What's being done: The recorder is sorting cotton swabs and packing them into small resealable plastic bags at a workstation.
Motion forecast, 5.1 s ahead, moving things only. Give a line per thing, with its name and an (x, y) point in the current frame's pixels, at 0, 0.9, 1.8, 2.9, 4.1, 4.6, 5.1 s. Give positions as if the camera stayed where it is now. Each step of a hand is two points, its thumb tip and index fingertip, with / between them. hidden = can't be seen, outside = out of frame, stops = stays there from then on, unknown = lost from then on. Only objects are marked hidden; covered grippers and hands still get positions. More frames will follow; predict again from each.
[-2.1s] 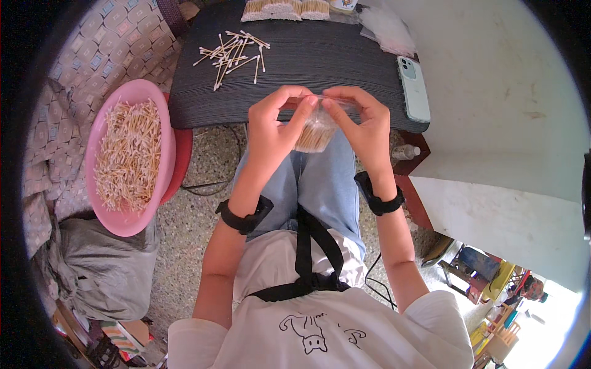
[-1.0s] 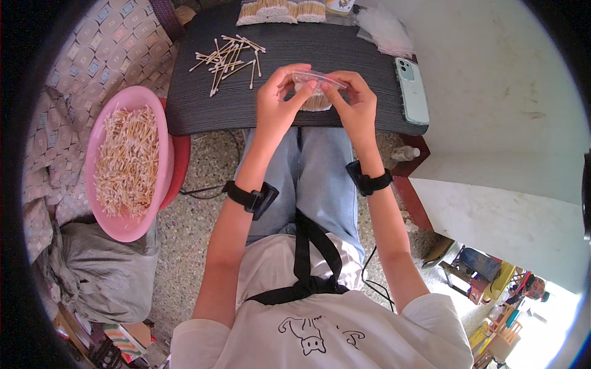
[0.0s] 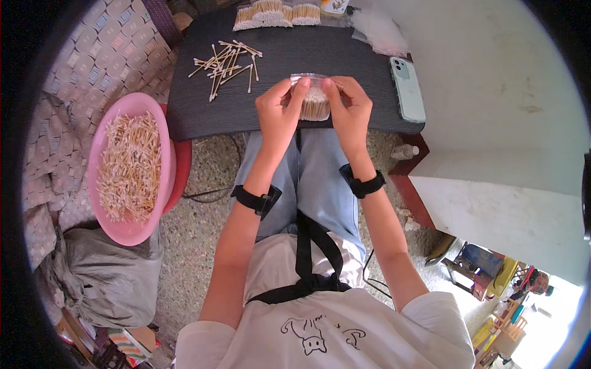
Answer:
clear zip bag full of cotton swabs: (313, 100) (312, 116) (299, 6) stops
small clear zip bag: hidden hidden hidden hidden (300, 79) (302, 69) (317, 77)
left hand: (306, 82)/(303, 86) (312, 95)/(313, 95) (287, 94)/(294, 97) (288, 92)/(292, 95) (301, 95)/(298, 91) (311, 94)/(310, 94) (309, 92)/(307, 88)
right hand: (326, 82)/(325, 81) (319, 93)/(320, 96) (302, 7)/(313, 10) (400, 31)/(403, 34) (315, 98)/(316, 91) (321, 90)/(325, 86) (325, 97)/(329, 89)

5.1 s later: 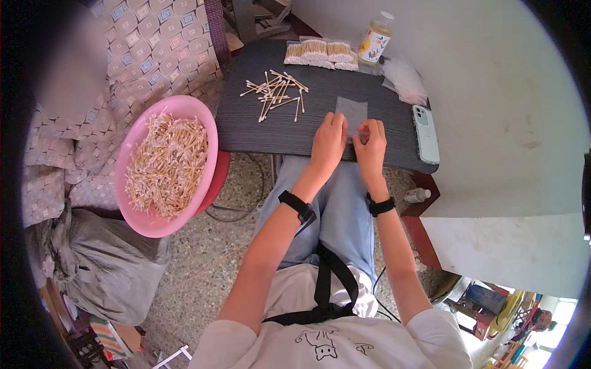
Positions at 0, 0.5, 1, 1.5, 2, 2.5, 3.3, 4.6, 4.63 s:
small clear zip bag: (351, 117) (346, 115) (347, 112) (372, 103) stops
small bundle of cotton swabs: (276, 94) (276, 94) (277, 93) (288, 98) (299, 107) (296, 114) (307, 118) (311, 127) (311, 127)
left hand: (343, 129)/(342, 126) (327, 127)/(321, 109) (299, 112)/(282, 90) (299, 111)/(292, 92) (295, 114)/(296, 102) (279, 112)/(286, 98) (300, 126)/(302, 108) (307, 133)/(308, 114) (307, 134)/(308, 114)
right hand: (356, 136)/(361, 129) (359, 140)/(365, 125) (350, 134)/(347, 118) (367, 126)/(366, 107) (318, 122)/(313, 93) (314, 120)/(307, 111) (318, 123)/(313, 110) (317, 139)/(314, 119) (317, 139)/(315, 119)

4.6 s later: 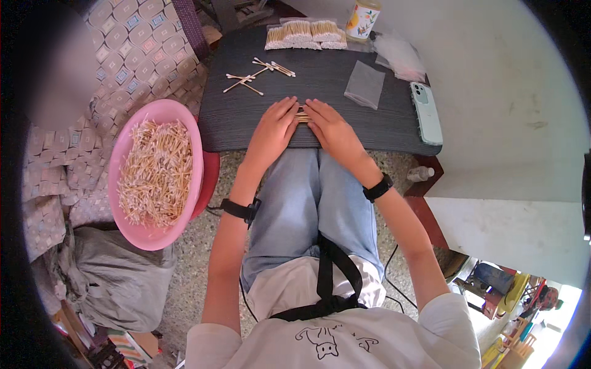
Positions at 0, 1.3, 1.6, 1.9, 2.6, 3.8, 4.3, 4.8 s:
small bundle of cotton swabs: (302, 115) (306, 116) (305, 113) (306, 111) (308, 107) (314, 113) stops
left hand: (299, 123)/(298, 101) (298, 110)/(301, 100) (292, 106)/(294, 90) (305, 126)/(304, 100) (307, 116)/(301, 91) (310, 128)/(311, 105) (309, 127)/(311, 110) (307, 128)/(311, 113)
right hand: (310, 127)/(306, 106) (312, 110)/(309, 104) (315, 104)/(310, 90) (313, 115)/(307, 94) (318, 101)/(308, 89) (342, 124)/(339, 113) (339, 116)/(336, 112) (329, 113)/(324, 107)

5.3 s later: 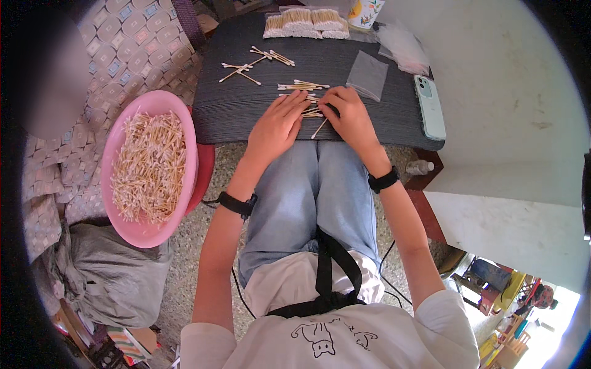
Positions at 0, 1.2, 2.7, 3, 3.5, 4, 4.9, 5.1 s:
small bundle of cotton swabs: (311, 106) (309, 104) (304, 105) (300, 103) (300, 99) (304, 100) (302, 105) (300, 105)
left hand: (301, 116)/(308, 100) (314, 130)/(303, 87) (302, 127)/(295, 101) (297, 115)/(281, 87) (297, 100)/(283, 76) (297, 98)/(284, 76) (290, 77)/(292, 66) (278, 76)/(285, 63)
right hand: (324, 107)/(323, 101) (322, 120)/(317, 87) (314, 122)/(311, 100) (311, 117)/(316, 90) (309, 106)/(310, 81) (315, 98)/(314, 85) (311, 89)/(310, 71) (310, 88)/(312, 68)

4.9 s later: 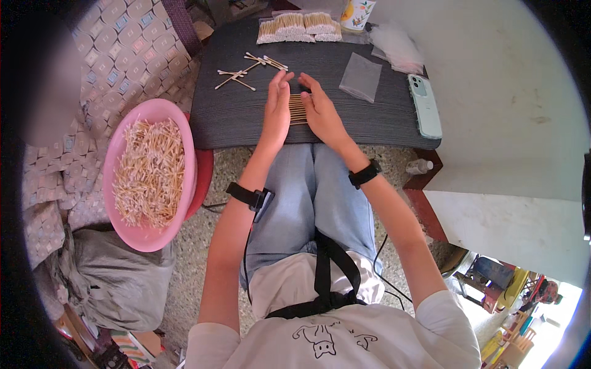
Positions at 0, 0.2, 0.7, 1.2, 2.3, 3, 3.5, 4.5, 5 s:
small bundle of cotton swabs: (296, 109) (295, 109) (302, 107) (300, 108) (302, 118) (310, 120) (310, 121) (317, 129) (321, 133)
left hand: (283, 82)/(286, 70) (271, 81)/(278, 67) (291, 121)/(286, 88) (290, 121)/(290, 106) (298, 123)/(293, 108) (301, 123)/(299, 114) (298, 125)/(299, 116) (304, 134)/(312, 124) (306, 137)/(318, 127)
right hand: (304, 93)/(303, 74) (303, 91)/(305, 71) (309, 122)/(313, 86) (310, 122)/(305, 106) (318, 125)/(314, 115) (324, 127)/(319, 118) (326, 128)/(320, 117) (334, 134)/(325, 122) (337, 132)/(328, 123)

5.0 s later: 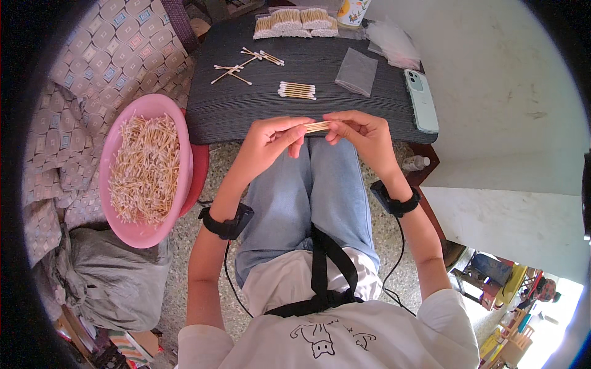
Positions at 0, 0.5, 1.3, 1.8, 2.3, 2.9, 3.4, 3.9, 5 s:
small clear zip bag: (356, 72) (356, 72) (356, 72) (356, 72) (356, 72) (356, 72) (356, 72) (356, 88) (357, 123)
small bundle of cotton swabs: (317, 126) (315, 125) (315, 126) (308, 119) (322, 135) (361, 129) (367, 115) (369, 119) (357, 129)
left hand: (302, 131)/(313, 121) (304, 129)/(314, 119) (300, 132)/(311, 107) (295, 117)/(292, 96) (309, 128)/(316, 122) (349, 121)/(351, 116) (343, 104)/(345, 87) (354, 114)/(351, 112) (351, 119)/(350, 116)
right hand: (332, 126)/(324, 117) (333, 125)/(324, 115) (333, 124)/(324, 118) (327, 125)/(321, 115) (337, 142)/(334, 128) (371, 136)/(373, 130) (378, 123)/(376, 122) (376, 127)/(374, 127) (370, 127)/(360, 126)

